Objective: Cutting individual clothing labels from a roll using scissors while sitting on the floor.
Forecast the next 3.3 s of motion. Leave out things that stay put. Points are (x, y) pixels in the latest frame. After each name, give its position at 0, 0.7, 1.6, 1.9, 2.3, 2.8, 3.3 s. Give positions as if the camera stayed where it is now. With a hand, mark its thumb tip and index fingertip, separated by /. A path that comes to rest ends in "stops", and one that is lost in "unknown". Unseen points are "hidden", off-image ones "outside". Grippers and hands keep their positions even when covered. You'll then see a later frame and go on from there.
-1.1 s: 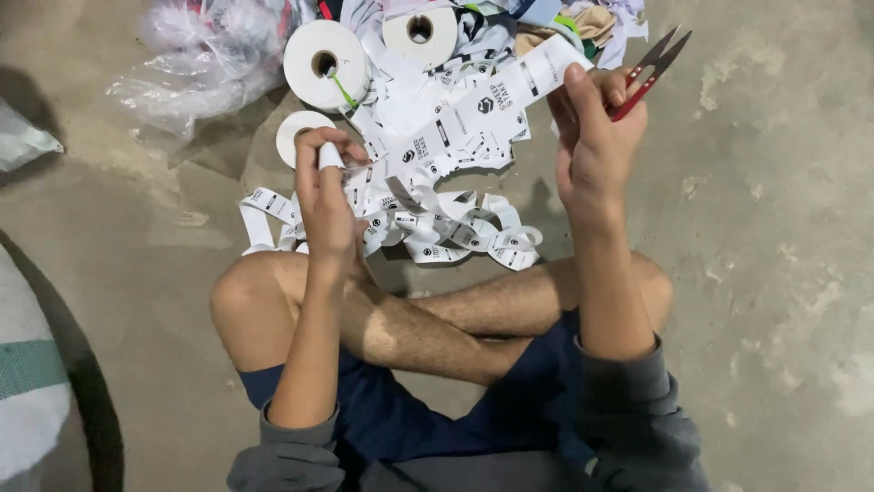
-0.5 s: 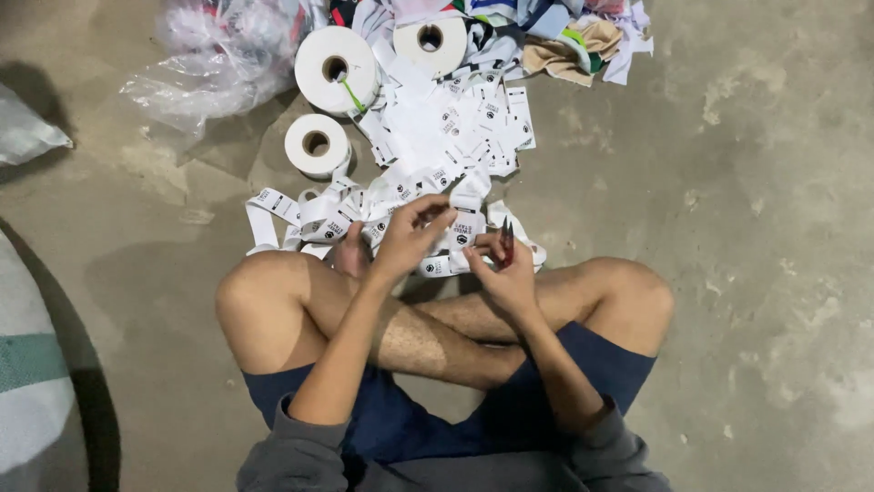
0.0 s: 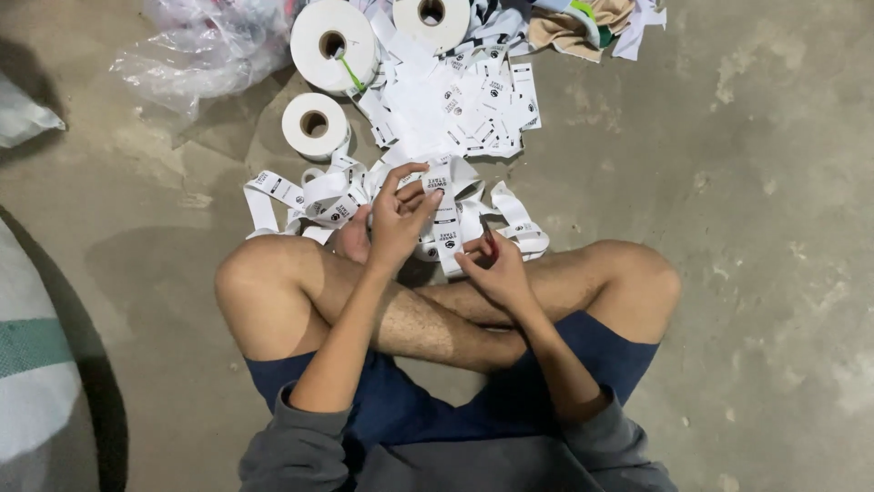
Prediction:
red-handled thread snips: (490, 243) (537, 224) (614, 189) (608, 150) (576, 140) (573, 151) (552, 153)
white printed label strip: (442, 219) (479, 226) (528, 165) (517, 86) (507, 86) (497, 96) (508, 109)
left hand: (437, 197)/(424, 171) (482, 244)/(490, 232) (542, 192)/(560, 121) (525, 134)/(537, 56) (512, 113)/(520, 67) (505, 121)/(513, 76) (513, 136)/(524, 90)
right hand: (453, 256)/(486, 256) (490, 225)/(521, 239) (607, 191)/(598, 151) (590, 156)/(595, 149) (563, 149)/(563, 142) (557, 163)/(558, 157) (554, 165)/(557, 162)

